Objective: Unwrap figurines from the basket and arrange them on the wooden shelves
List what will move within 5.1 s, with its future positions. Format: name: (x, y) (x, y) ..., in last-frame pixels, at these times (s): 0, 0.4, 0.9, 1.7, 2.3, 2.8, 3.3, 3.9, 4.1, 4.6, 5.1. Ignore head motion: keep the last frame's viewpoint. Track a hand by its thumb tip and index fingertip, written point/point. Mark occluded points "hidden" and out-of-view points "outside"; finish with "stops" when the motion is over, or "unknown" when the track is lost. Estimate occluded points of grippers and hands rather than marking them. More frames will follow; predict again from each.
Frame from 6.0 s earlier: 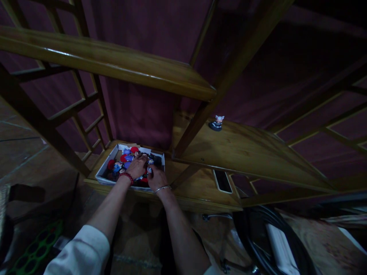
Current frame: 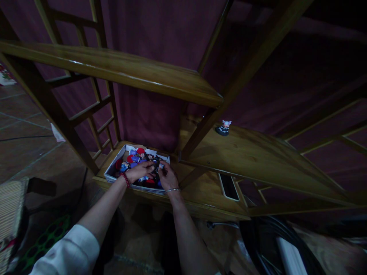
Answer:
small white-headed figurine: (161, 167) (161, 167) (163, 167) (163, 166) (162, 167) (163, 170) (165, 187) (180, 246) outside outside outside
round black figurine base: (155, 165) (156, 166) (156, 167) (156, 167) (156, 167) (156, 171) (158, 190) (162, 265) outside hidden outside
left hand: (157, 168)/(159, 166) (156, 168)/(160, 162) (155, 169)/(159, 162) (155, 168)/(159, 162) (155, 167)/(159, 162) (156, 169)/(158, 165) (155, 190)/(158, 182) (157, 272)/(165, 241) outside unknown
right hand: (160, 168)/(159, 162) (160, 168)/(160, 162) (162, 168)/(161, 160) (161, 168)/(161, 161) (162, 168)/(162, 162) (161, 171)/(162, 165) (165, 189)/(163, 179) (179, 257)/(176, 233) outside/(181, 259) outside outside

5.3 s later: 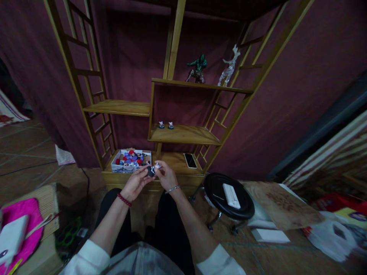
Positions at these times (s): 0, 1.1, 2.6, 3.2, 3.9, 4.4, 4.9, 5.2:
left hand: (149, 170)/(151, 165) (146, 163)/(149, 164) (147, 166)/(149, 163) stops

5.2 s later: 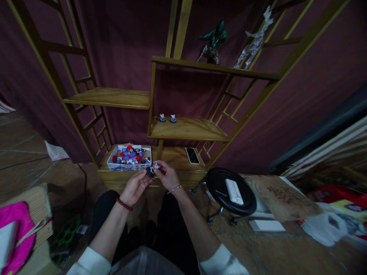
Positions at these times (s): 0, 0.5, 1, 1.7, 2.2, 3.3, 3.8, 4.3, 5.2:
small white-headed figurine: (155, 167) (156, 166) (157, 166) (155, 168) (155, 167) (150, 171) stops
right hand: (155, 170)/(153, 163) (157, 169)/(155, 163) (157, 170)/(155, 163) (156, 170)/(153, 164) (155, 171)/(152, 164) (151, 172)/(146, 168) stops

